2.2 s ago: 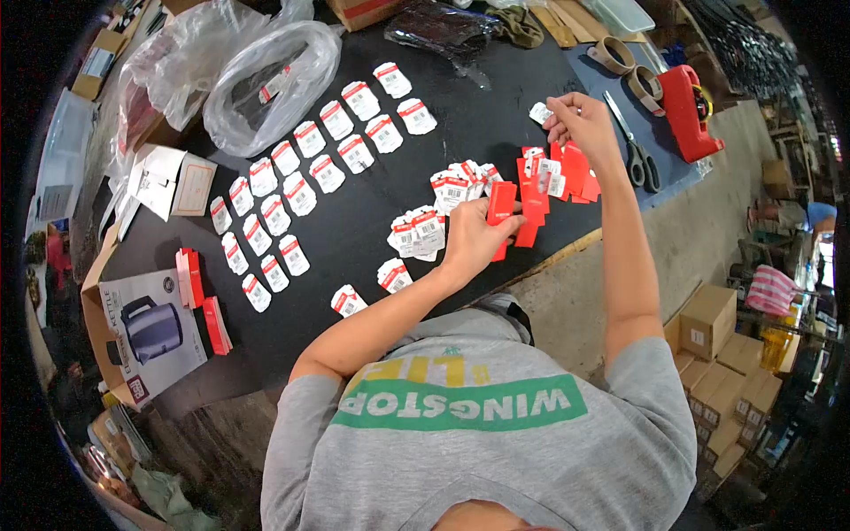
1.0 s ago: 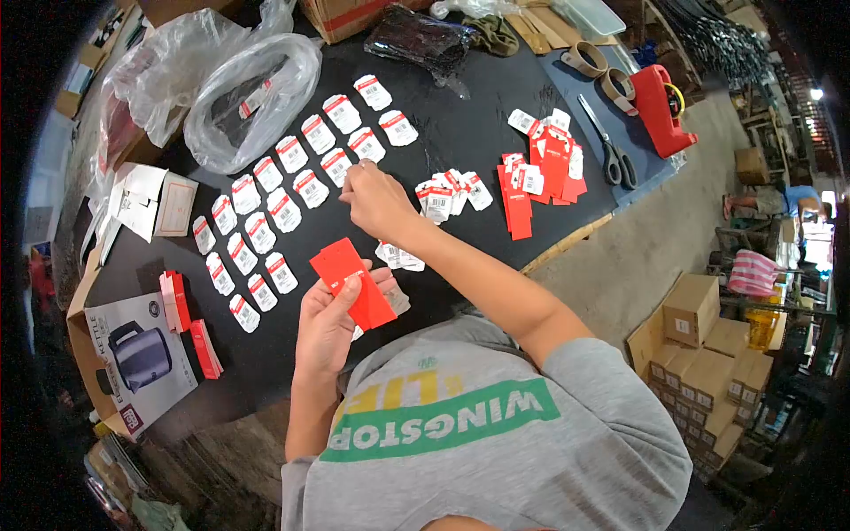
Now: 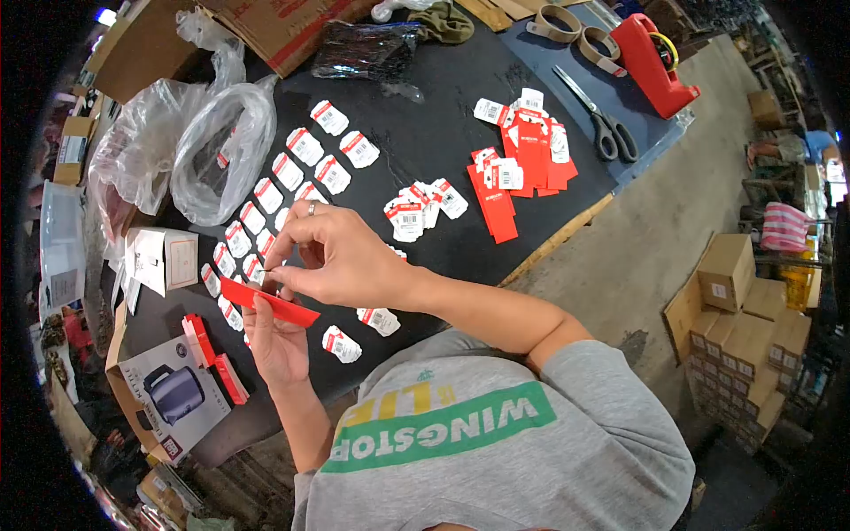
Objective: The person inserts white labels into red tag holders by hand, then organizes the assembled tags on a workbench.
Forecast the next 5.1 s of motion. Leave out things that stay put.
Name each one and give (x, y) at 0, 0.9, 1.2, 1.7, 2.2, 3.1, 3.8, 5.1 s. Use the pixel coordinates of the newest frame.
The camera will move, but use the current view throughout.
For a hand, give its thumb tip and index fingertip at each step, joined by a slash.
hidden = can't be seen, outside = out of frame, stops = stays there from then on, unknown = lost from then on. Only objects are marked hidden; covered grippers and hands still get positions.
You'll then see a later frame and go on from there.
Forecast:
small bunch of red tags: (268, 303) (261, 319) (255, 320) (261, 319) (302, 318) (374, 251) (475, 217) (253, 314)
white barcode label on string: hidden (321, 266) (312, 272) (298, 283) (344, 292) (436, 307) (496, 241) hidden
white barcode label on string: hidden (319, 242) (319, 242) (319, 242) (319, 242) (319, 242) (319, 242) (292, 299)
left hand: (252, 304)/(254, 284) (249, 317)/(250, 297) (245, 319)/(243, 301) (250, 318)/(250, 299) (299, 319)/(307, 301) (390, 251)/(386, 236) (481, 235)/(477, 221) (258, 308)/(256, 295)
right hand: (282, 283)/(279, 267) (464, 113)/(476, 111) (458, 130)/(476, 132) (453, 110)/(462, 104) (332, 306)/(311, 284) (415, 236)/(413, 228) (514, 132)/(512, 137) (271, 298)/(267, 294)

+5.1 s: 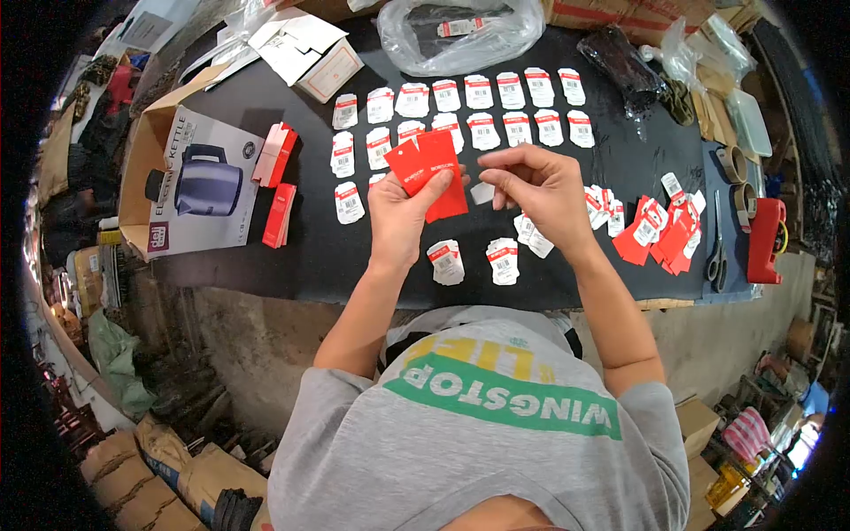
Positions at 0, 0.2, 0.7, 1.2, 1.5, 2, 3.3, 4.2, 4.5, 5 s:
small bunch of red tags: (429, 173) (446, 170) (478, 176) (475, 163) (485, 149) (554, 154) (592, 250) (442, 194) (434, 185) (428, 188)
white barcode label on string: (482, 192) (502, 214) (520, 203) (523, 192) (540, 176) (594, 208) hidden hidden hidden hidden
left hand: (447, 173)/(447, 160) (464, 172)/(459, 158) (486, 168)/(488, 161) (460, 150)/(470, 144) (502, 158)/(492, 139) (570, 165)/(563, 156) (609, 261)/(605, 252) (451, 188)/(462, 181) (444, 178)/(454, 168) (436, 184)/(447, 173)
right hand: (488, 176)/(483, 170) (496, 173)/(495, 170) (508, 166)/(506, 160) (516, 153)/(515, 144) (553, 156)/(552, 160) (616, 176)/(611, 180) (681, 166)/(691, 166) (518, 149)/(526, 150) (518, 153)/(530, 152) (504, 151)/(511, 152)

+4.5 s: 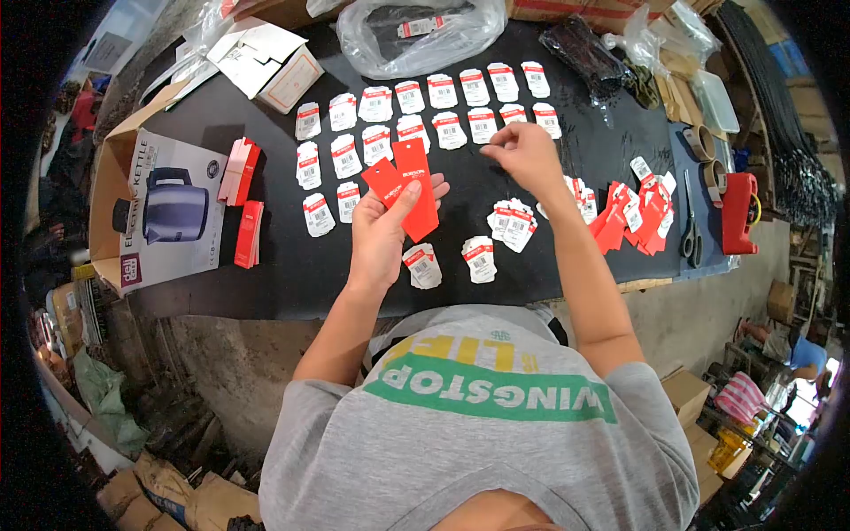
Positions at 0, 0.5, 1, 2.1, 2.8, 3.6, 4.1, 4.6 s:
small bunch of red tags: (405, 190) (399, 194) (403, 182) (600, 169) (572, 255) (376, 177) (367, 181) (413, 174)
white barcode label on string: hidden hidden (490, 165) (592, 223) hidden hidden hidden hidden
white barcode label on string: hidden hidden (474, 197) (464, 188) (464, 188) (464, 188) (464, 188) (454, 205)
left hand: (415, 182)/(424, 171) (408, 189)/(417, 177) (418, 182)/(413, 165) (584, 170)/(617, 154) (587, 244)/(592, 243) (368, 164)/(390, 151) (361, 169)/(378, 157) (411, 173)/(412, 156)
right hand: (486, 150)/(498, 148) (472, 149)/(479, 150) (518, 124)/(512, 115) (678, 151)/(656, 147) (660, 144)/(675, 137) (465, 217)/(436, 209) (463, 245)/(443, 244) (429, 165)/(430, 174)

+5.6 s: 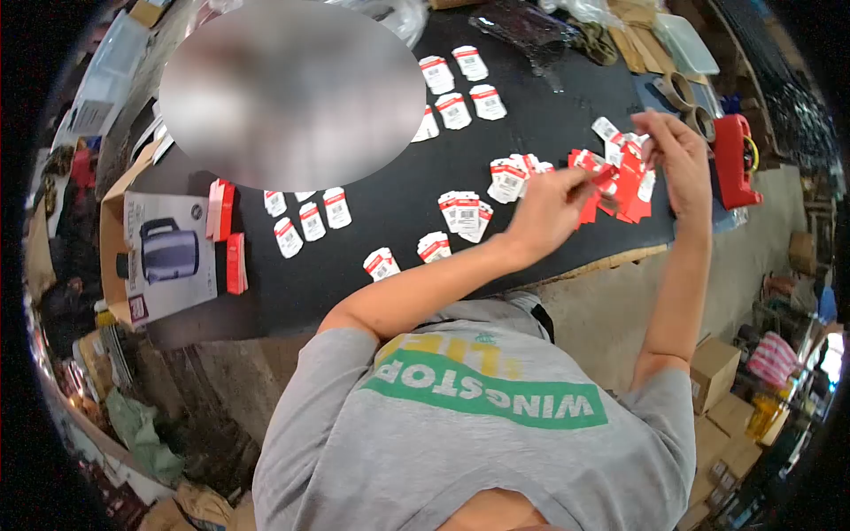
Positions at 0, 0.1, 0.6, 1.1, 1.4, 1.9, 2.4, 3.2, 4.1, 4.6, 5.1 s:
thick stack of red tags: (236, 263) (236, 263) (236, 263) (232, 255) (228, 257) (312, 230) (339, 225) (343, 229) (342, 208) (352, 204) (375, 196)
white barcode label on string: (610, 203) (623, 182) hidden hidden hidden hidden hidden hidden hidden hidden hidden
left hand: (588, 191)/(593, 183) (593, 202)/(594, 198) (455, 210)/(446, 178) (243, 260)/(227, 260) (233, 263)/(225, 265) (296, 223)/(325, 214) (321, 211)/(352, 205) (327, 212)/(352, 212) (335, 205)/(355, 186) (354, 197)/(369, 182) (386, 193)/(390, 180)
right hand: (651, 115)/(635, 121) (650, 106)/(636, 116) (633, 102)/(638, 95) (577, 85)/(574, 73) (531, 101)/(523, 89) (319, 280)/(315, 227) (349, 271)/(346, 215) (360, 270)/(345, 221) (438, 145)/(446, 140) (415, 141)/(425, 143) (409, 146)/(412, 143)

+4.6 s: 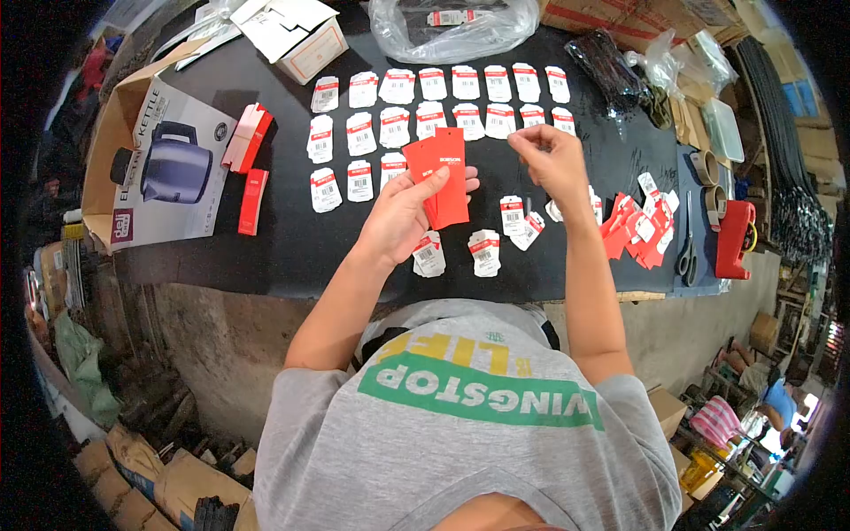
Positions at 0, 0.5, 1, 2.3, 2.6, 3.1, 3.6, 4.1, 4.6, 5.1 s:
thick stack of red tags: (438, 178) (470, 179) (477, 179) (444, 160) (522, 176) (625, 231) (585, 251) (471, 202) (463, 191) (471, 186)
white barcode label on string: hidden (515, 186) (506, 188) (510, 162) (546, 180) (665, 235) hidden hidden hidden hidden
left hand: (450, 173)/(459, 162) (484, 180)/(484, 168) (487, 173)/(488, 164) (471, 150)/(461, 145) (490, 168)/(501, 158) (623, 237)/(617, 227) (590, 242)/(592, 232) (479, 191)/(477, 179) (472, 180)/(469, 169) (477, 175)/(473, 164)
right hand: (512, 139)/(515, 145) (530, 146)/(528, 143) (514, 150)/(516, 152) (520, 148)/(515, 147) (572, 160)/(575, 128) (694, 186)/(683, 188) (656, 170)/(662, 166) (525, 151)/(532, 149) (520, 159)/(526, 152) (530, 148)/(537, 144)

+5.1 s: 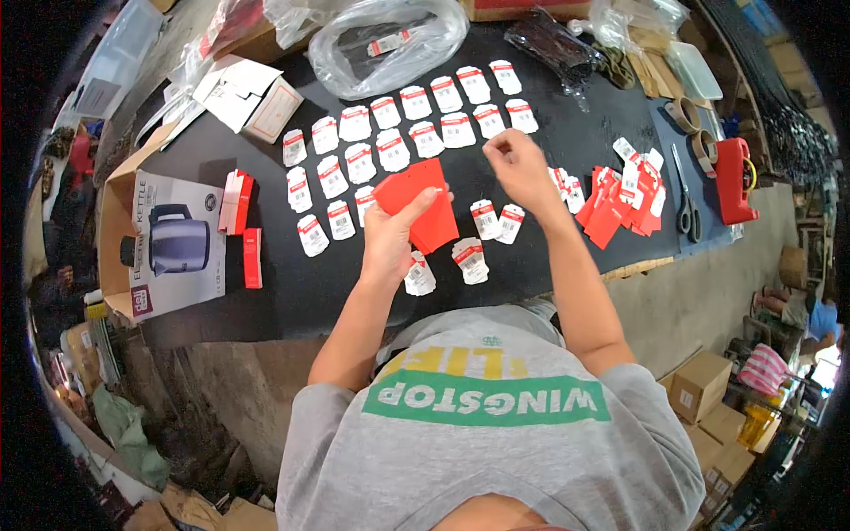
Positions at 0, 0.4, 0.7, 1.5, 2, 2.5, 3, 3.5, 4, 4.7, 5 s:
thick stack of red tags: (420, 204) (442, 176) (454, 167) (588, 223) (500, 207) (436, 198) (437, 176) (477, 172) (589, 187) (537, 230) (503, 217)
white barcode label on string: (509, 223) (500, 213) (513, 226) (629, 179) hidden hidden hidden hidden hidden hidden hidden
white barcode label on string: (485, 219) (485, 219) (485, 219) (485, 219) (485, 219) (485, 219) (495, 215) (496, 212) (601, 226) hidden hidden
left hand: (432, 191)/(430, 181) (463, 171)/(454, 156) (469, 166)/(463, 155) (610, 227)/(603, 215) (517, 192)/(516, 180) (439, 180)/(448, 171) (455, 173)/(449, 167) (485, 172)/(486, 159) (599, 194)/(597, 183) (545, 213)/(551, 209) (511, 202)/(519, 200)
right hand: (486, 148)/(494, 143) (482, 160)/(486, 148) (491, 157)/(493, 133) (647, 134)/(641, 142) (498, 147)/(504, 141) (479, 142)/(486, 142) (487, 150)/(485, 149) (509, 154)/(505, 131) (648, 128)/(639, 134) (588, 121)/(594, 125) (559, 129)/(562, 135)

